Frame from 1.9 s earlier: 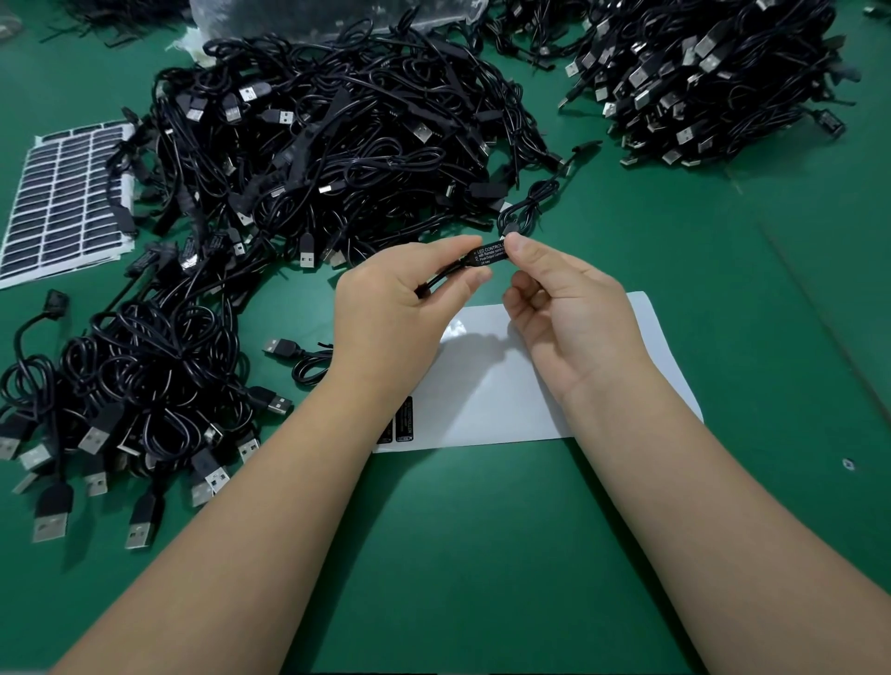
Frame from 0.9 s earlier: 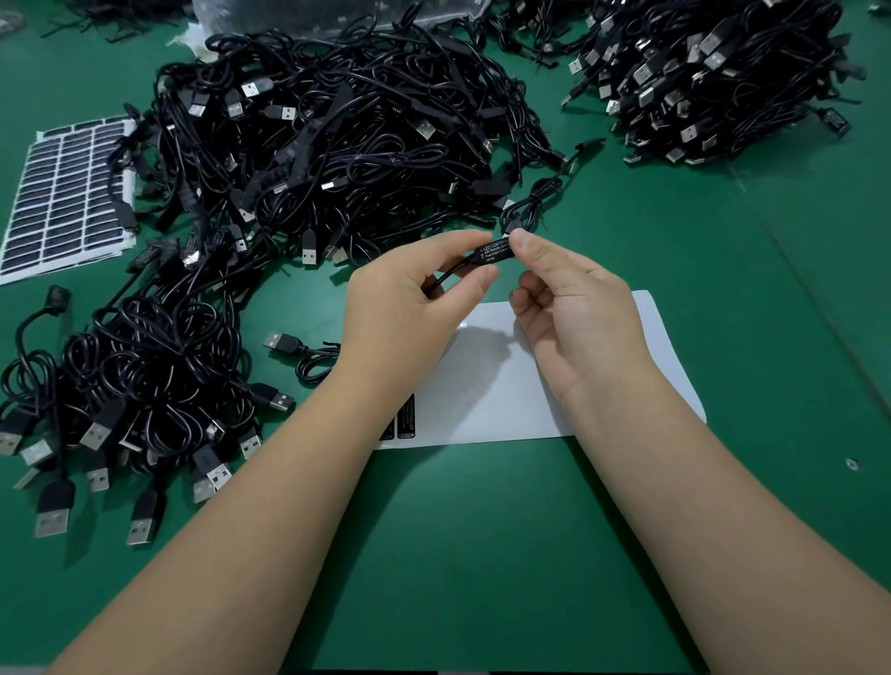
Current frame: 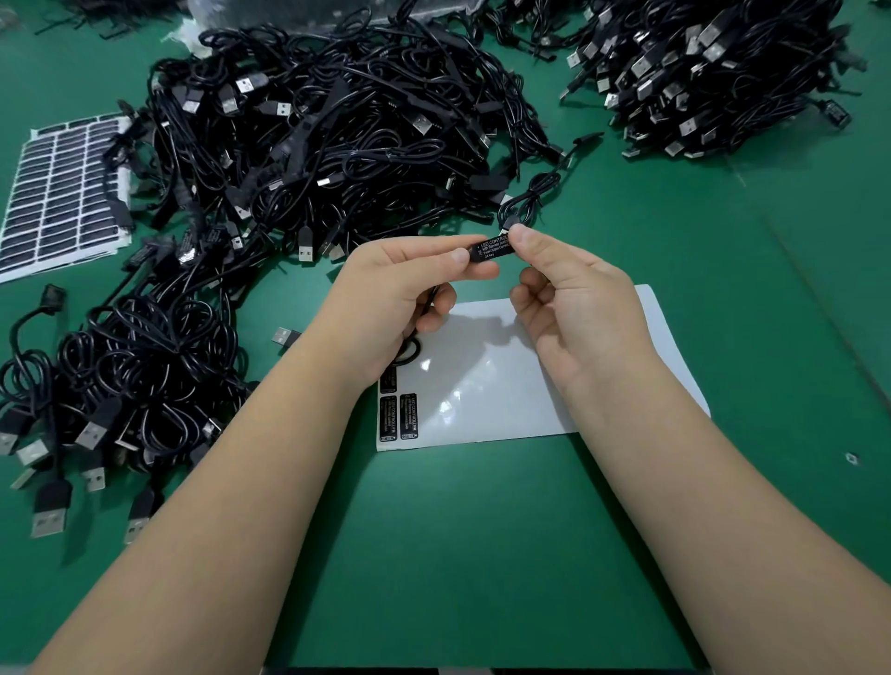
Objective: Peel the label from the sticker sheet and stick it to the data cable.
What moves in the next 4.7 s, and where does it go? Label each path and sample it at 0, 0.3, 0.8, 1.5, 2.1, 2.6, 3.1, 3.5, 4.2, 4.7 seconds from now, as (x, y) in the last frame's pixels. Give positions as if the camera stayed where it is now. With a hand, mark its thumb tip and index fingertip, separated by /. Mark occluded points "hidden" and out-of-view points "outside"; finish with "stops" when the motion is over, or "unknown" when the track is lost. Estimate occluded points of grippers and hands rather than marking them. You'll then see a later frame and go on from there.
black coiled USB cable: (409, 345) (409, 346) (410, 347) (411, 348) (414, 352) (413, 353) (325, 363) (326, 364) (328, 363) (423, 357)
left hand: (464, 260)/(490, 242) (461, 261)/(489, 248) (465, 262)/(491, 247) (463, 261)/(489, 246) (463, 267)/(495, 242) (465, 251)/(492, 250) (470, 252)/(489, 269) (470, 255)/(494, 275) (468, 257)/(494, 263) (467, 246)/(487, 264)
right hand: (505, 231)/(516, 241) (502, 233)/(507, 239) (504, 234)/(510, 240) (507, 233)/(508, 239) (504, 235)/(507, 237) (502, 238)/(503, 241) (500, 239)/(502, 246) (500, 243)/(501, 254) (502, 245)/(504, 249) (545, 237)/(539, 231)

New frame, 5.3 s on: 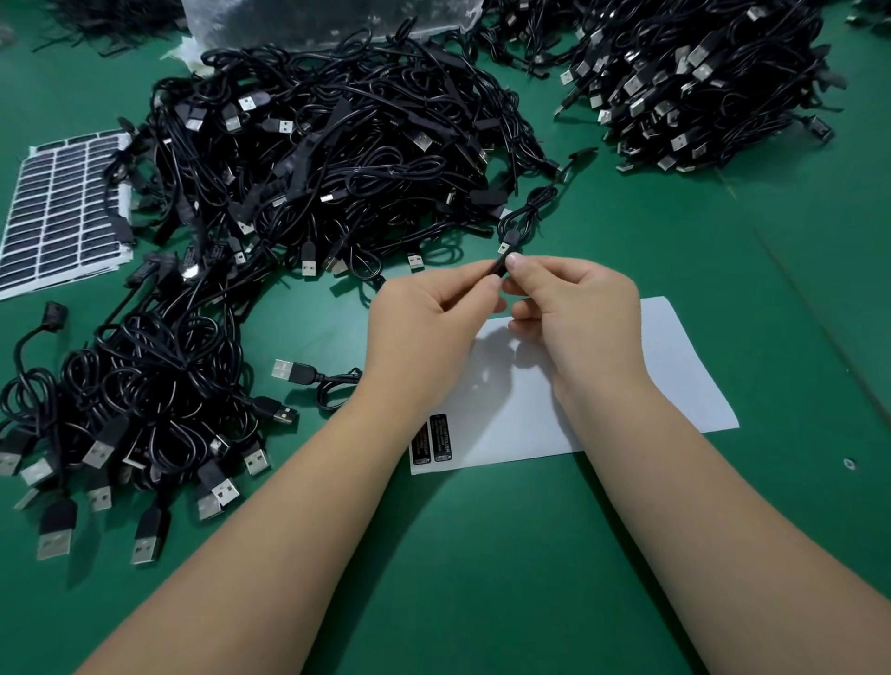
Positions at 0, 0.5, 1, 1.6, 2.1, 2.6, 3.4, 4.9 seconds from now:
black coiled USB cable: (337, 390) (330, 389) (329, 387) (324, 380) (315, 371) (295, 374) (334, 392) (343, 387)
left hand: (490, 276)/(515, 260) (471, 266)/(499, 264) (478, 264)/(498, 267) (477, 266)/(493, 270) (476, 262)/(492, 277) (468, 255)/(488, 276) (486, 267)/(491, 272) (490, 273)/(510, 259)
right hand: (508, 256)/(501, 268) (492, 264)/(490, 271) (507, 244)/(508, 256) (545, 238)/(554, 222) (511, 249)/(506, 234) (485, 271)/(493, 238) (504, 252)/(500, 238) (509, 246)/(516, 251)

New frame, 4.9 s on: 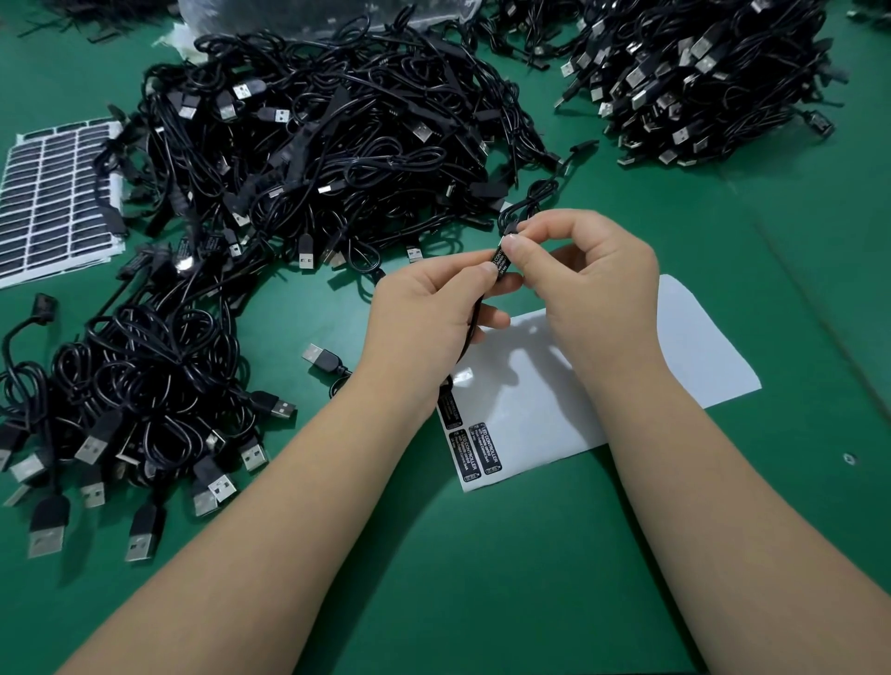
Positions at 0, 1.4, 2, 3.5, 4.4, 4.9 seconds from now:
black coiled USB cable: (341, 381) (341, 379) (286, 352) hidden hidden hidden
black coiled USB cable: (533, 199) (533, 199) hidden hidden (522, 228) (429, 242)
small black printed label: (501, 260) (515, 258) (484, 267) hidden hidden hidden
left hand: (491, 266)/(511, 252) (491, 272)/(510, 261) (469, 265)/(481, 258) (268, 212)/(241, 210) (491, 229)/(467, 275) (377, 225)/(395, 270)
right hand: (510, 239)/(517, 244) (546, 224)/(577, 238) (484, 276)/(486, 253) (513, 264)/(488, 259) (583, 234)/(589, 214) (555, 232)/(573, 195)

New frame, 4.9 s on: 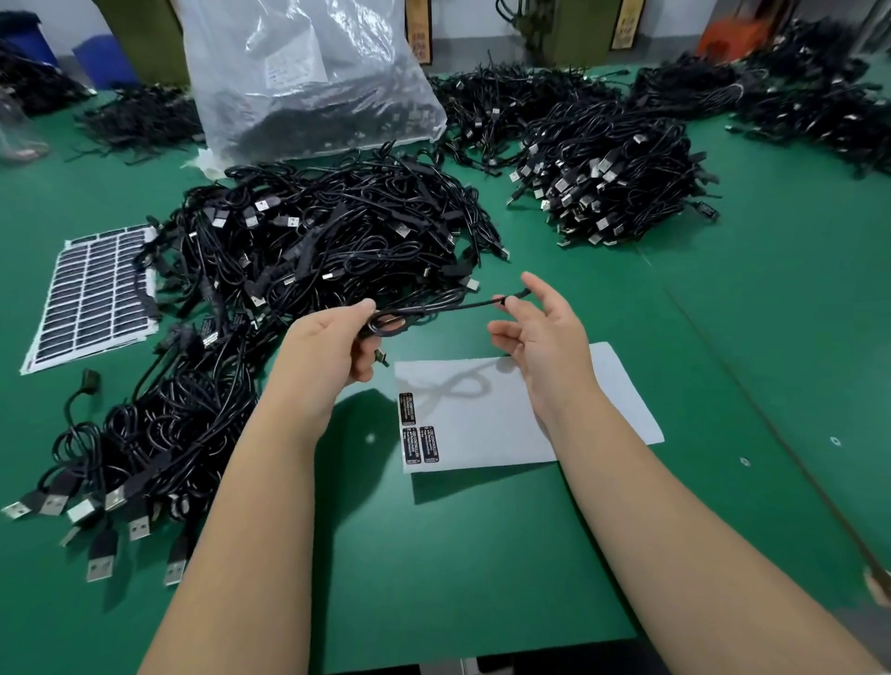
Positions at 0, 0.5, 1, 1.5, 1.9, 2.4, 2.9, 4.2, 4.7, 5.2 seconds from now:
black coiled USB cable: (411, 312) (374, 310) (378, 336) (331, 359) (304, 365) (326, 361) (321, 355) (344, 366) (392, 320) (377, 324)
small black printed label: (406, 408) (406, 408) (406, 408) (406, 408) (406, 408) (406, 408) (406, 408) (444, 359) (436, 371) (490, 305)
white sticker backing sheet: (515, 411) (515, 411) (515, 411) (515, 411) (539, 402) (507, 370) (477, 359) (499, 380) (493, 374) (502, 389)
left hand: (371, 302)/(385, 334) (328, 293)/(344, 320) (360, 329)/(258, 281) (442, 340)/(443, 326) (408, 320)/(404, 349) (423, 331)/(396, 342) (413, 321)/(382, 336) (438, 350)/(428, 345) (422, 326)/(410, 339) (375, 324)/(368, 336)
right hand: (508, 300)/(519, 273) (503, 316)/(491, 291) (471, 325)/(463, 311) (455, 323)/(455, 311) (435, 387)/(435, 329) (445, 346)/(446, 305) (439, 351)/(436, 322) (445, 347)/(433, 336) (436, 357)/(427, 357) (490, 306)/(498, 303)

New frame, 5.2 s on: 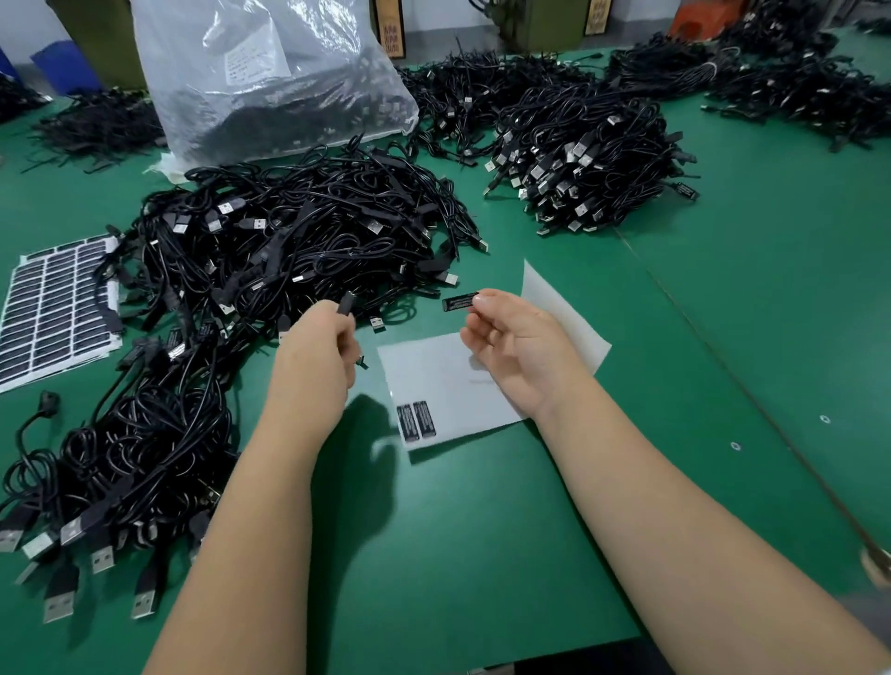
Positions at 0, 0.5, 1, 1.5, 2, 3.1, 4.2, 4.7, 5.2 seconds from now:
black coiled USB cable: (348, 327) (317, 402) (309, 419) stops
small black printed label: (461, 301) (474, 290) (444, 313) (444, 320) (437, 327) (436, 334) stops
left hand: (346, 326)/(340, 340) (432, 361)/(455, 343) (434, 351)/(452, 320) (431, 340)/(431, 318) (432, 339)/(426, 317) (438, 341)/(437, 322) (426, 339)/(435, 326) stops
right hand: (467, 301)/(475, 297) (480, 290)/(485, 293) (451, 310)/(464, 310) (451, 311)/(464, 314) (445, 316)/(459, 309) (447, 323)/(458, 318) (443, 324)/(444, 311) (443, 325)/(441, 325) (440, 323)/(444, 322)

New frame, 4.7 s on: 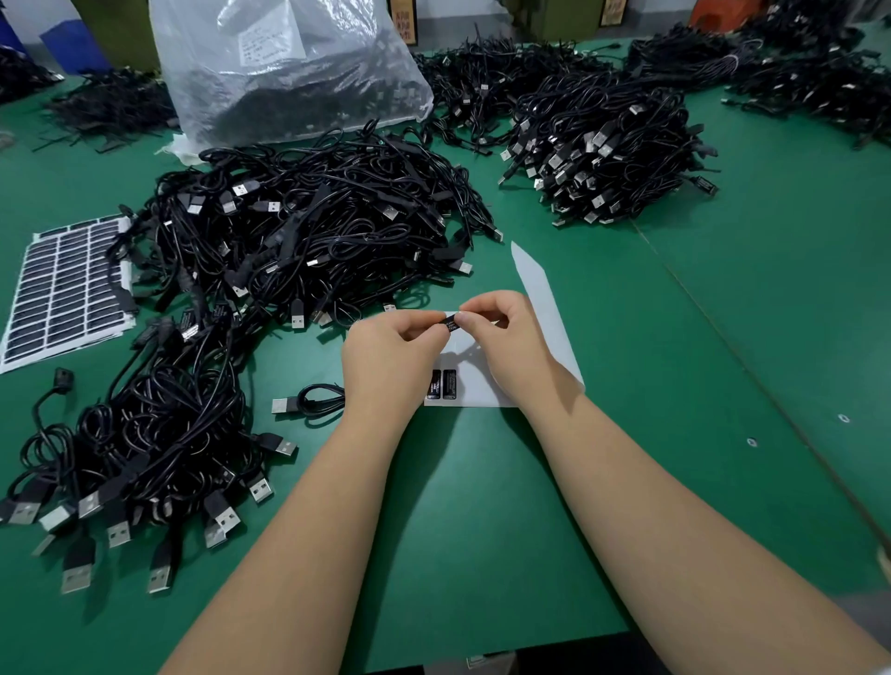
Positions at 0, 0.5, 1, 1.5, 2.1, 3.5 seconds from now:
right hand: (458, 313)/(456, 313) (455, 311)/(459, 310) (458, 312)/(456, 317) (458, 316)/(461, 321) (460, 311)/(464, 287) (477, 290)/(458, 297)

